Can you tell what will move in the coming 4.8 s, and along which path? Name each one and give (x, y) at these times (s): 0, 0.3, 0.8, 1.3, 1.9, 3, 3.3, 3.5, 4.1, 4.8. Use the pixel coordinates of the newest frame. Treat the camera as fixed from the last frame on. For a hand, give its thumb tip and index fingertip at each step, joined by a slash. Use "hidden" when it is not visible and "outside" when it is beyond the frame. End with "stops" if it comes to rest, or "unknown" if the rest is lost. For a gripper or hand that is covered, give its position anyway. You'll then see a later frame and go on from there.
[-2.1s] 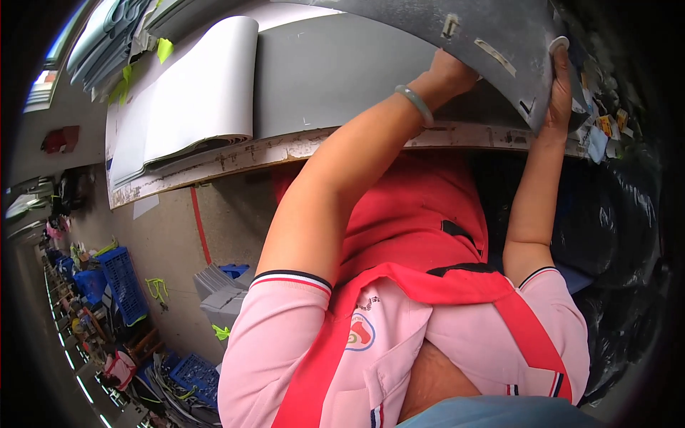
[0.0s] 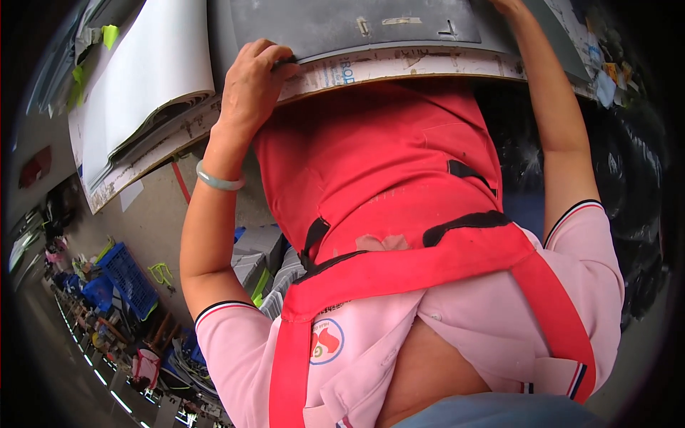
dark gray slotted template: (353, 16) (355, 21) (353, 11) (359, 10) (343, 8) outside stops
round white tailor's chalk: hidden hidden hidden hidden (446, 15) outside outside outside outside outside
left hand: (292, 65)/(287, 54) (290, 65)/(288, 57) (289, 66)/(284, 61) (345, 38)/(335, 28) (383, 3)/outside (380, 7)/outside (382, 9)/outside unknown
right hand: outside outside outside outside (454, 15)/(450, 14) outside outside outside outside outside

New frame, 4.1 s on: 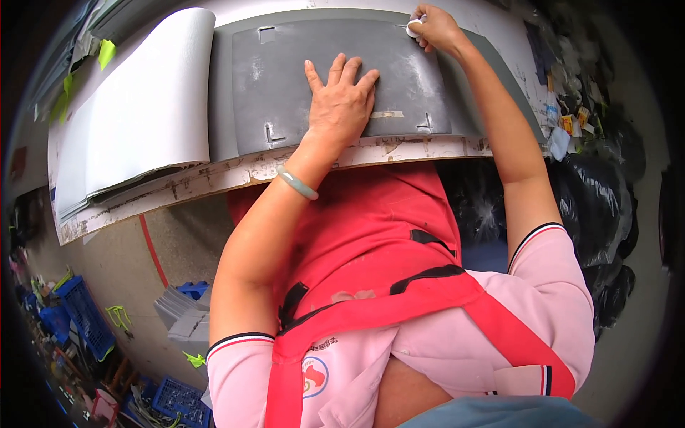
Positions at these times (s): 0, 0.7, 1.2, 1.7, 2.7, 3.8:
round white tailor's chalk: (414, 28) (267, 19) (272, 30) (284, 110) (283, 124) (430, 42)
left hand: (369, 89)/(374, 72) (377, 90)/(380, 71) (378, 89)/(377, 70) (377, 90)/(374, 74) (387, 89)/(385, 65) (370, 85)/(370, 71)
right hand: (411, 20)/(414, 21) (261, 23)/(266, 21) (274, 19)/(272, 20) (275, 100)/(281, 100) (299, 82)/(312, 61) (435, 43)/(427, 41)

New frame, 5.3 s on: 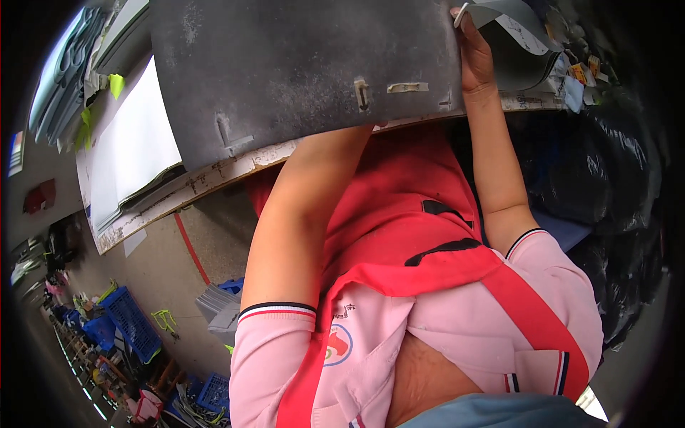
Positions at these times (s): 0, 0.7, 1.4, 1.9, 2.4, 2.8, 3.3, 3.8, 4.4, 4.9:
dark gray slotted template: (310, 53) (341, 31) (335, 57) (334, 80) (335, 83) (335, 75) (331, 74) (334, 71) (327, 59) (327, 59)
round white tailor's chalk: (461, 15) (463, 14) (420, 17) hidden hidden hidden hidden (418, 23) (421, 82) (430, 78)
gray fabric sheet with white backing: (514, 24) (172, 118) (166, 123) stops
left hand: (427, 39)/(433, 33) (112, 182)/(115, 186) (229, 117)/(226, 105) (284, 131)/(282, 123) (281, 130)/(278, 124) (279, 131)/(275, 125) (280, 132)/(273, 126) (360, 72)/(354, 71) unknown
right hand: (469, 17)/(452, 8) (471, 18)/(453, 11) (422, 17)/(422, 20) (416, 19)/(420, 24) (412, 19)/(419, 25) (407, 19)/(415, 25) (405, 20)/(413, 26) (419, 18)/(424, 21) (419, 87)/(419, 82) (425, 75)/(428, 67)

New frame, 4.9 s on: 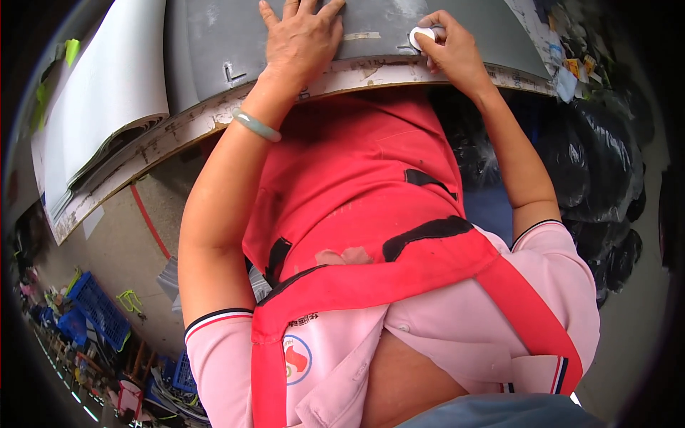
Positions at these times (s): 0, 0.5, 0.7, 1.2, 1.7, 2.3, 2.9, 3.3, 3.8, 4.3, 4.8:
dark gray slotted template: (308, 13) (308, 13) (308, 13) (308, 13) (308, 13) (308, 13) (308, 13) (308, 13) (308, 13) (308, 13) (323, 4)
round white tailor's chalk: (421, 37) outside outside outside outside outside outside (250, 58) (244, 59) (254, 25) outside
right hand: (416, 33)/(419, 26) outside outside outside outside outside outside (239, 56)/(244, 52) (246, 62)/(245, 49) (262, 23)/(260, 6) outside

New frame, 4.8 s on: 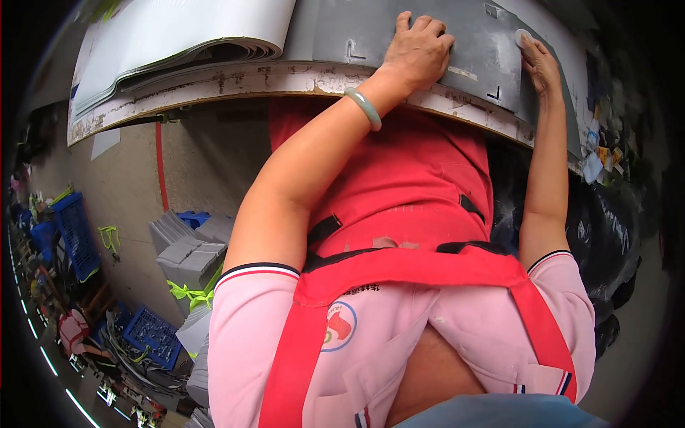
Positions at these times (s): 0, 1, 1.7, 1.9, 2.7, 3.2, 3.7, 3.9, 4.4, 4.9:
dark gray slotted template: (428, 30) (422, 30) (434, 19) (409, 19) (434, 35) (422, 32) (410, 45) (410, 48) (407, 42) (408, 40)
round white tailor's chalk: (523, 39) hidden hidden (544, 53) (528, 56) (508, 36) hidden hidden hidden hidden
gray fabric sheet with white backing: (303, 30) (303, 30) (348, 40) (588, 115) (210, 12) (212, 6) stops
left hand: (446, 48)/(449, 41) (403, 71)/(410, 58) (474, 80)/(483, 77) (472, 62)/(479, 55) (130, 64)/(126, 77) (277, 7)/outside (352, 65)/(352, 52) (350, 65)/(354, 55) (346, 64)/(349, 57) (356, 61)/(357, 51)
right hand: (521, 35)/(516, 34) (522, 34)/(503, 26) (541, 41)/(521, 29) (550, 49)/(527, 31) (533, 63)/(514, 50) (508, 38)/(500, 37) (499, 36)/(501, 43) stops

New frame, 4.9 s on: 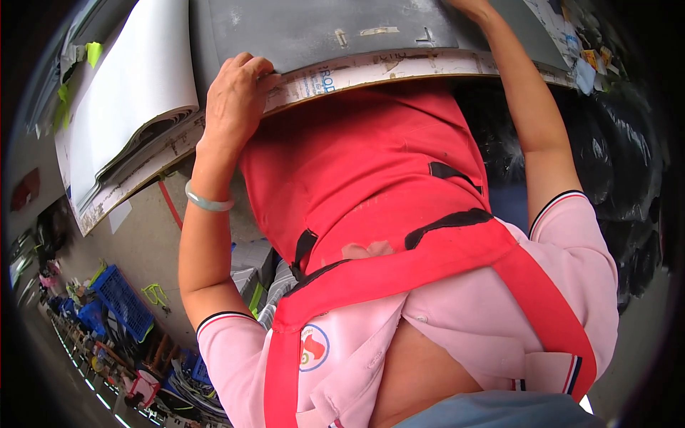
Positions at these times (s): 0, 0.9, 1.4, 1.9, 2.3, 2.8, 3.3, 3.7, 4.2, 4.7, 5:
dark gray slotted template: (332, 21) (328, 7) stops
round white tailor's chalk: hidden (431, 36) (442, 32) outside outside outside outside outside outside (275, 69) (271, 58)
left hand: (276, 73)/(273, 62) (354, 17)/outside (354, 15)/outside (354, 24)/(357, 4) (353, 23)/(357, 3) (354, 23)/(356, 3) (363, 22)/(362, 5) (365, 22)/(362, 4) (369, 19)/(367, 1) (371, 16)/outside (370, 15)/outside
right hand: outside (436, 39)/(431, 34) (436, 30)/(438, 23) outside outside outside outside outside outside (270, 65)/(279, 61) (271, 57)/(273, 49)

